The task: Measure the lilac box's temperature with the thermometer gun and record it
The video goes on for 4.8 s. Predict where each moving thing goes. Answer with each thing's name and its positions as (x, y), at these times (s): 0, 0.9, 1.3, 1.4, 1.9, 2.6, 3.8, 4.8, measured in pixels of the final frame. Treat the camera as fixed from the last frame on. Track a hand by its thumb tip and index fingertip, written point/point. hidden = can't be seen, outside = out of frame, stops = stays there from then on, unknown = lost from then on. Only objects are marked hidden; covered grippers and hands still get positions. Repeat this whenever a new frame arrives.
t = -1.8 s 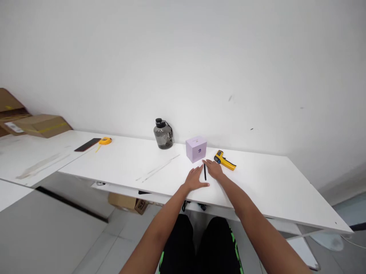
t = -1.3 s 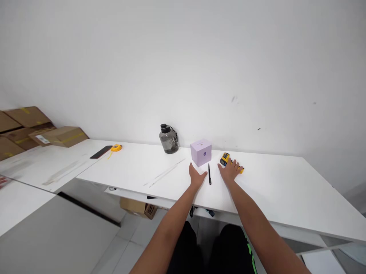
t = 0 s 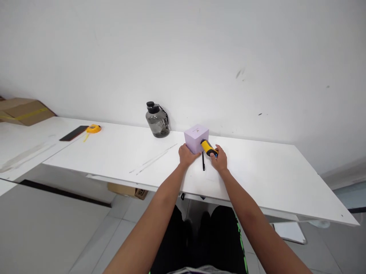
yellow thermometer gun: (209, 149) (208, 149) (217, 144) (216, 145) (212, 148) stops
right hand: (211, 152)/(214, 145) (213, 152)/(210, 147) (228, 142)/(215, 144) (226, 140)/(213, 143) (221, 142)/(209, 145) (218, 143)/(209, 145) stops

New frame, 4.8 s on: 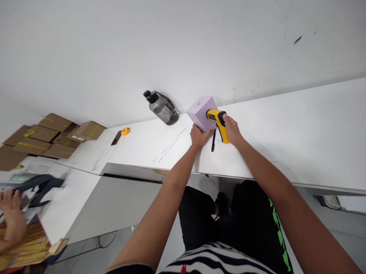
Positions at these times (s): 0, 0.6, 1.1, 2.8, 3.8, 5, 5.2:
lilac box: (202, 113) (205, 114) (203, 110) (194, 116) stops
yellow thermometer gun: (219, 123) (226, 120) (231, 115) (230, 118) (233, 121) stops
black pen: (214, 140) (214, 140) (214, 140) (214, 140) (225, 139) (229, 137) (229, 137)
left hand: (212, 128)/(199, 125) (213, 130)/(198, 122) (214, 131)/(198, 123) (206, 141)/(196, 132) (222, 155)/(216, 141) stops
right hand: (224, 113)/(218, 121) (238, 109)/(218, 115) (238, 108)/(227, 113) (228, 124)/(233, 115) (216, 138)/(214, 134) (216, 136)/(222, 144) (216, 136)/(222, 143)

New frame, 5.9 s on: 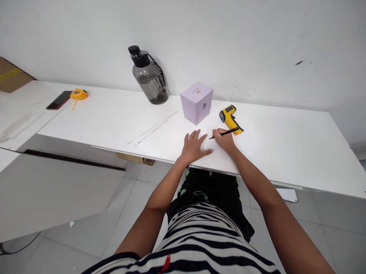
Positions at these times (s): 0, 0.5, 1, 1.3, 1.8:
right hand: (214, 131)/(216, 138) (213, 130)/(216, 138) (213, 129)/(217, 138) (213, 130)/(216, 138) (216, 129)/(213, 127)

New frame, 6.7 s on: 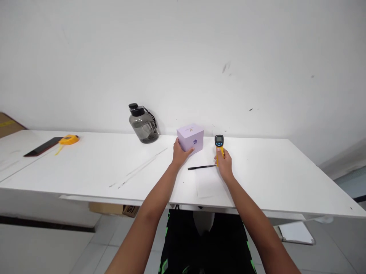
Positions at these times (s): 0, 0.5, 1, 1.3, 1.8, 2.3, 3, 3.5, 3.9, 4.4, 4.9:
black pen: (202, 167) (202, 167) (202, 167) (202, 167) (200, 167) (212, 160) (213, 170) stops
right hand: (218, 147)/(216, 149) (214, 152)/(221, 148) (213, 155)/(218, 149) (213, 154)/(217, 149) (210, 165)/(209, 167) (206, 161)/(205, 163) (198, 166)/(206, 174) (198, 167)/(208, 174) (198, 167)/(208, 174) (200, 165)/(207, 173) (200, 165)/(206, 173)

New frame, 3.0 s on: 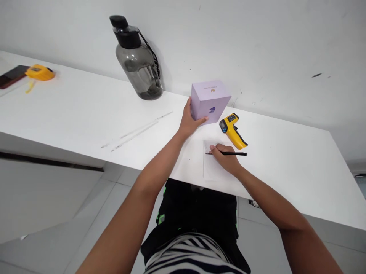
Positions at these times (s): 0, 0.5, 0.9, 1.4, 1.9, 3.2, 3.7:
black pen: (227, 154) (227, 153) (227, 154) (229, 152) (229, 151) (238, 146) (233, 153)
right hand: (209, 146)/(217, 156) (210, 146)/(219, 156) (210, 147)/(219, 157) (213, 144)/(218, 154) (212, 144)/(217, 154) (219, 138)/(218, 149) (214, 144)/(212, 147)

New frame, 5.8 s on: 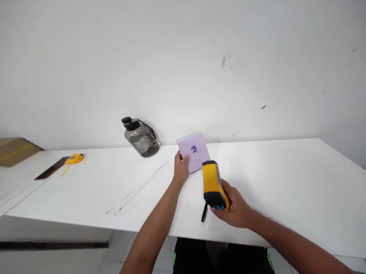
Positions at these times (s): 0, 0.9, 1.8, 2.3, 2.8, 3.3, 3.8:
lilac box: (193, 151) (202, 156) (204, 156) stops
yellow thermometer gun: (214, 187) (219, 178) stops
left hand: (186, 155)/(185, 151) (200, 164)/(191, 155) (201, 166)/(192, 155) stops
right hand: (212, 208)/(209, 190) (212, 190)/(218, 192) (210, 185)/(216, 190) (209, 188)/(215, 190) stops

